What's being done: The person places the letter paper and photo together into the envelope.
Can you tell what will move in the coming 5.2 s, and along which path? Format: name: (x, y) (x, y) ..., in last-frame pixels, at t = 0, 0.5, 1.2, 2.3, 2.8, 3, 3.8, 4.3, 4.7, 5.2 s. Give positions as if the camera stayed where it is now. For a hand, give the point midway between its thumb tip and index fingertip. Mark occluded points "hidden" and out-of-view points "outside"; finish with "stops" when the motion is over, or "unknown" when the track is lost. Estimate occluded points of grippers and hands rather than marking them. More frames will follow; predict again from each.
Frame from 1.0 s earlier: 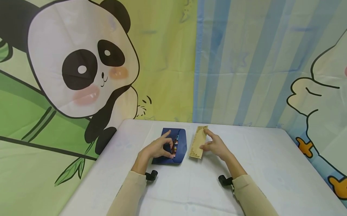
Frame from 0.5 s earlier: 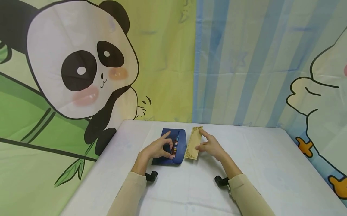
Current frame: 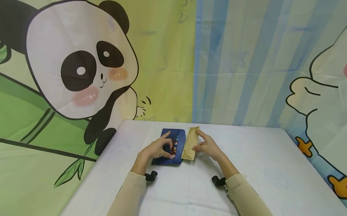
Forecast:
folded beige letter paper: (190, 143) (188, 144) (185, 145) (179, 147) (179, 148) (179, 148) (177, 148) stops
right hand: (193, 139) (191, 139) (187, 141) (181, 143) (181, 143) (181, 144) (178, 146) (177, 147) stops

